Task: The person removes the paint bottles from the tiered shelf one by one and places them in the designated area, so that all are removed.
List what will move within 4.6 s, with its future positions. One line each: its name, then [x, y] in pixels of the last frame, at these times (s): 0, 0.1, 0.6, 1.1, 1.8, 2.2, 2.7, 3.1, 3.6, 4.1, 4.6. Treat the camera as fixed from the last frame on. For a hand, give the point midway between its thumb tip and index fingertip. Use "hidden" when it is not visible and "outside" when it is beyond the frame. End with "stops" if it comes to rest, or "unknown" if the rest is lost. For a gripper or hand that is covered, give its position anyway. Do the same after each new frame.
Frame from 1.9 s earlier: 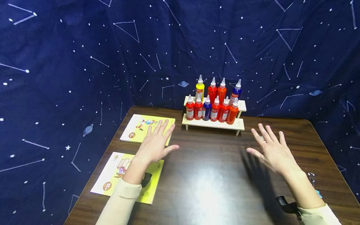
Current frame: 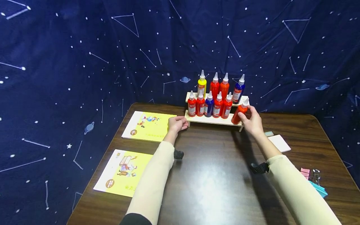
orange paint bottle: [240, 112] [243, 115] [256, 132] stops
red paint bottle: [227, 108] [227, 108] [227, 108] [227, 108] [227, 108] [227, 105] [229, 109] [236, 126] [263, 145] [266, 140] [266, 140]
right hand: [234, 110] [237, 113] [251, 128] [251, 127] [227, 106] [220, 105] [222, 108] [228, 127] [255, 144] [259, 140] [268, 135]

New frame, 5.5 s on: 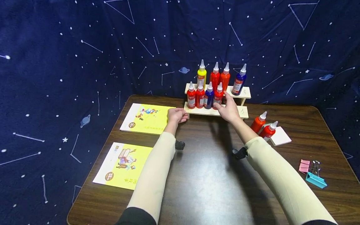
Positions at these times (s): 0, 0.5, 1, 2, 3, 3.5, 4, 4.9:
red paint bottle: [218, 97] [218, 98] [223, 103] [274, 148] [277, 146] stops
right hand: [212, 97] [212, 96] [215, 102] [266, 145] [273, 143] [247, 123] [210, 106] [204, 97]

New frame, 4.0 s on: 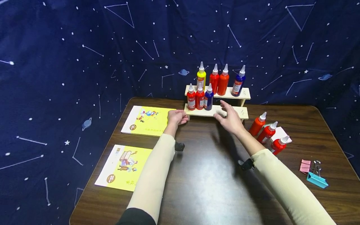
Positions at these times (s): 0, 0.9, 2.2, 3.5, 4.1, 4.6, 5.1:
dark purple paint bottle: [209, 99] [210, 100] [248, 129] stops
red paint bottle: [200, 98] [200, 98] [200, 98] [200, 98] [200, 99] [203, 105] [230, 134]
right hand: [210, 107] [204, 98] [241, 126] [198, 103] [194, 96] [196, 102] [224, 130]

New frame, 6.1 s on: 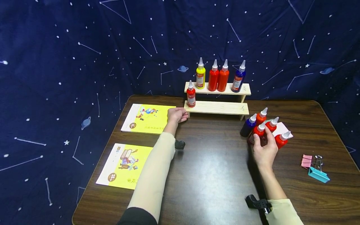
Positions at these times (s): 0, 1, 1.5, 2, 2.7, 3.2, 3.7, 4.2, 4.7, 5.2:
red paint bottle: [191, 95] [191, 95] [191, 95] [191, 95] [209, 112] [247, 143] [266, 145] [265, 143] stops
right hand: [252, 130] [203, 121] [189, 95] [184, 92] [201, 110] [239, 139] [258, 142] [260, 140] [270, 136] [247, 96]

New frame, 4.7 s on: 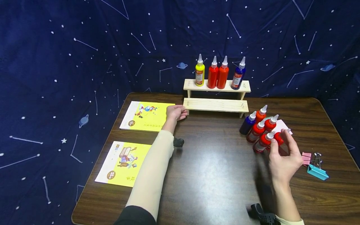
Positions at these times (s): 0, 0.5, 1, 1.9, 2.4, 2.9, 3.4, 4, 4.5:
blue paint bottle: [238, 74] [238, 74] [238, 74] [243, 76] [238, 115] [277, 156] [287, 151] stops
right hand: [270, 134] [247, 94] [235, 73] [233, 77] [229, 115] [266, 156] [278, 149] [279, 148] [272, 122]

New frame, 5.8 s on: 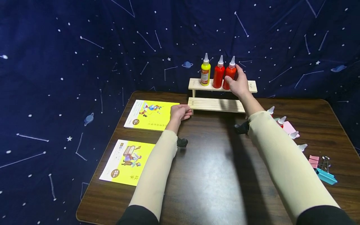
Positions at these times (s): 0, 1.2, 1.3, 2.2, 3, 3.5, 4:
orange paint bottle: [230, 74] [245, 136] [254, 144] [279, 157] [277, 154] stops
right hand: [223, 72] [237, 134] [245, 143] [273, 154] [270, 151] [283, 140] [223, 94]

